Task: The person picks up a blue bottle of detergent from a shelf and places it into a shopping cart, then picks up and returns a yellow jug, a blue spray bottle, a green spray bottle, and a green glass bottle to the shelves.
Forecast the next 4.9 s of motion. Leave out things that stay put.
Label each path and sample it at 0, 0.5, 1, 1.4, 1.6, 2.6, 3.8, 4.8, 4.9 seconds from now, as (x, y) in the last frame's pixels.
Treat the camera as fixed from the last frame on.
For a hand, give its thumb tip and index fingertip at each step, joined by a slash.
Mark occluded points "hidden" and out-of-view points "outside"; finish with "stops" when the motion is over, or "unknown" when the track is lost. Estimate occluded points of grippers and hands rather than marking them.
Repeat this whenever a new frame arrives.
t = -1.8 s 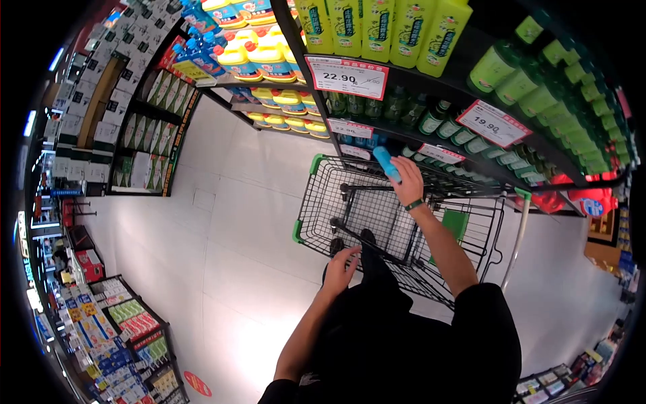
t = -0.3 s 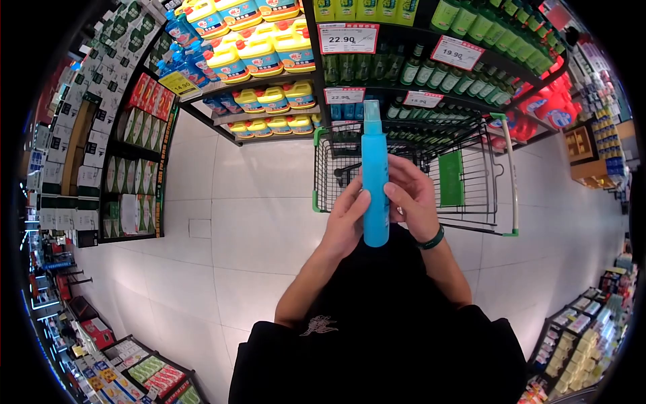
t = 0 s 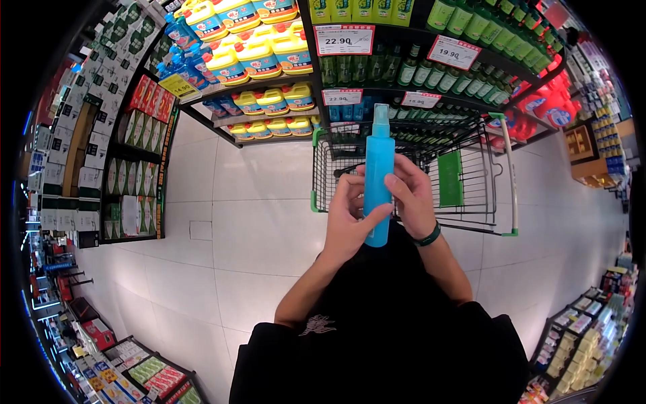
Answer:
blue spray bottle: (380, 180) (389, 180) (390, 175) (389, 177) (389, 179) (381, 179) (435, 158) (428, 143) (431, 142)
left hand: (389, 205)/(372, 182) (391, 220)/(379, 182) (389, 229)/(376, 181) (392, 244)/(378, 183) (393, 250)/(378, 185) (391, 236)/(374, 185) (389, 181)/(386, 181) (394, 198)/(389, 197) (395, 192)/(390, 192)
right hand: (387, 176)/(375, 154) (409, 169)/(381, 151) (415, 164)/(379, 147) (417, 162)/(380, 154) (416, 163)/(380, 155) (400, 171)/(377, 153) (432, 160)/(434, 162) (425, 147)/(431, 143) (428, 146)/(435, 141)

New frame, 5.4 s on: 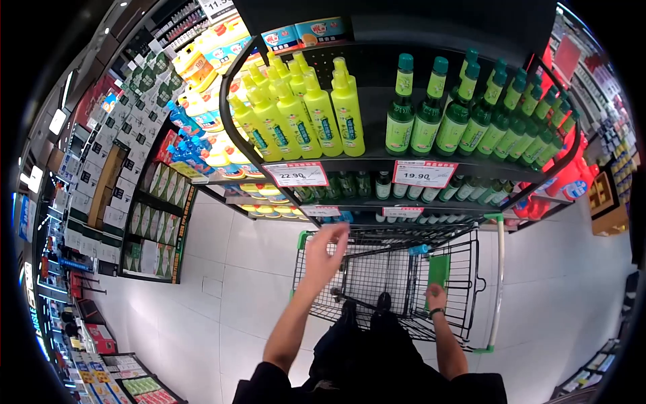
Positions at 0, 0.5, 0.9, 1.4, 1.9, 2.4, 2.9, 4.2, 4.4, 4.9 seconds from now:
yellow-green spray bottle: (347, 114) (348, 118) (330, 155) (330, 272) (343, 294) (347, 294) (353, 294) (357, 290) (373, 290) (401, 293)
left hand: (345, 235)/(346, 227) (350, 108)/(342, 72) (318, 148)/(310, 124) (306, 225)/(313, 219) (307, 258)/(345, 249) (318, 254)/(358, 253) (337, 265)/(368, 258) (346, 270)/(372, 266) (384, 293)/(387, 271) (405, 299)/(405, 278)
right hand: (428, 291)/(430, 286) (402, 296)/(403, 292) (378, 272)/(376, 266) (347, 298)/(318, 297) (359, 314)/(328, 319) (363, 320)/(335, 318) (343, 334)/(343, 312) (372, 308)/(367, 304) (399, 300)/(396, 290) (407, 291)/(412, 287)

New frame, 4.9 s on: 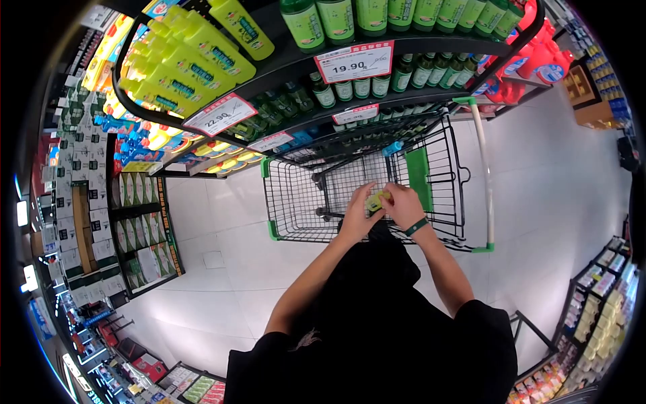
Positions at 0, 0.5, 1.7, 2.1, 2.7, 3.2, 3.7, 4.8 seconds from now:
yellow-green spray bottle: (378, 201) (395, 171) (396, 161) stops
green glass bottle with white label: (402, 75) (402, 75) (413, 74) (415, 79) (412, 183) (355, 221) (316, 245) (337, 222)
left hand: (383, 207)/(375, 183) (332, 238)/(330, 234) (348, 233)/(345, 227) (349, 240)/(347, 234) (380, 200)/(370, 173) (332, 233)/(366, 228) (285, 255)/(326, 264) (322, 267)/(294, 227)
right hand: (383, 198)/(387, 192) (396, 172)/(399, 168) (405, 62)/(420, 50) (410, 75)/(414, 67) (415, 183)/(424, 165) (351, 174)/(333, 166) (296, 197)/(274, 196) (339, 176)/(311, 184)

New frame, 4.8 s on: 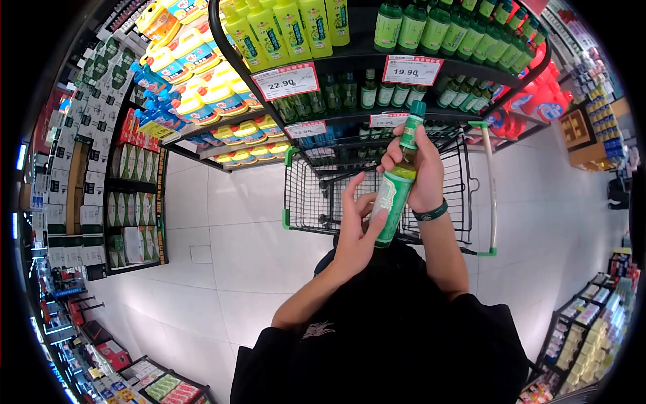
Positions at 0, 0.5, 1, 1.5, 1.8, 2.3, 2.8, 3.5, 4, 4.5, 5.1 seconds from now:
green glass bottle with white label: (398, 180) (407, 181) (406, 175) (413, 169) (415, 179) (420, 187) (409, 180) (409, 177) (401, 175) (389, 173) (389, 173)
clear green spray bottle with teal cap: hidden hidden hidden hidden hidden hidden hidden (349, 94) (349, 94) (339, 93) (338, 115)
left hand: (386, 213)/(362, 177) (393, 218)/(394, 192) (400, 220)/(386, 188) (397, 209)/(381, 176) (396, 205)/(390, 176) (378, 215)/(374, 198) (373, 240)/(365, 230) (375, 224)/(368, 212) (344, 224)/(338, 211) (309, 229)/(303, 218) (313, 214)/(310, 203)
right hand: (423, 128)/(397, 132) (433, 121)/(411, 126) (432, 120)/(412, 127) (455, 133)/(426, 130) (437, 162)/(435, 163) (418, 186)/(423, 185) (410, 185)/(410, 179) (417, 179)/(418, 175) (380, 158)/(379, 154) (325, 83)/(336, 75) (339, 118)/(341, 109)

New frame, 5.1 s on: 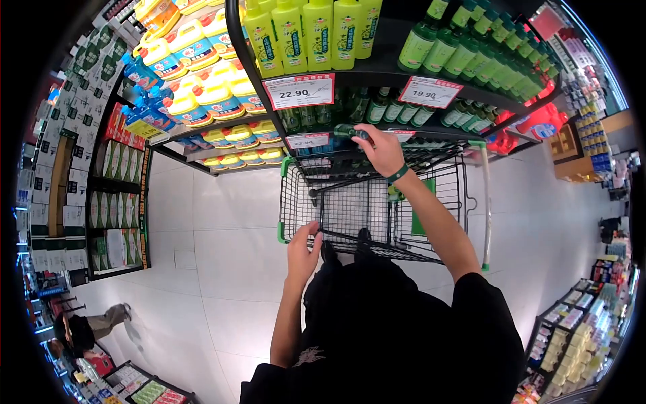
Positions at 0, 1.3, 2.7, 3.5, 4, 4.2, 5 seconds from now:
clear green spray bottle with teal cap: (350, 132) (379, 219) (382, 196) (400, 203) (398, 200) (398, 199) (405, 196)
left hand: (320, 235)/(317, 224) (363, 227)/(397, 233) (388, 231)/(371, 201) outside outside outside (439, 383)/(452, 377)
right hand: (356, 139)/(359, 128) (395, 168)/(364, 178) (395, 202)/(381, 178) (423, 191)/(398, 177) (420, 189)/(394, 173) (421, 187)/(394, 170) (429, 185)/(402, 170)

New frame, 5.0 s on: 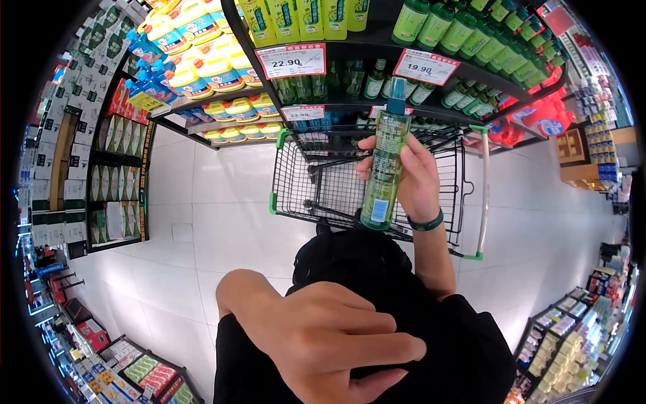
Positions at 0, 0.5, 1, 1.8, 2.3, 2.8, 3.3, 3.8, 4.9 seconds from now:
clear green spray bottle with teal cap: (387, 162) (388, 165) (398, 180) (384, 178) (384, 190) (394, 227) (388, 196) (388, 196) (388, 186)
wire shopping cart with green trim: (376, 185) (376, 185) (376, 185) (376, 185) (376, 185) (376, 185) (376, 185) (376, 185) (408, 186)
left hand: (393, 363)/(408, 357) (409, 357)/(424, 339) (386, 250)/(373, 231) (392, 234)/(379, 203) (370, 199)/(413, 223) (390, 204)/(392, 216) (351, 211)/(346, 209) (360, 233)/(356, 227) (363, 245)/(358, 236)
right hand: (407, 145)/(380, 130) (416, 150)/(386, 132) (439, 163)/(392, 132) (409, 177)/(402, 143) (444, 163)/(422, 139) (439, 211)/(436, 207) (404, 187)/(407, 189) (399, 189)/(401, 192) (469, 175)/(484, 165)

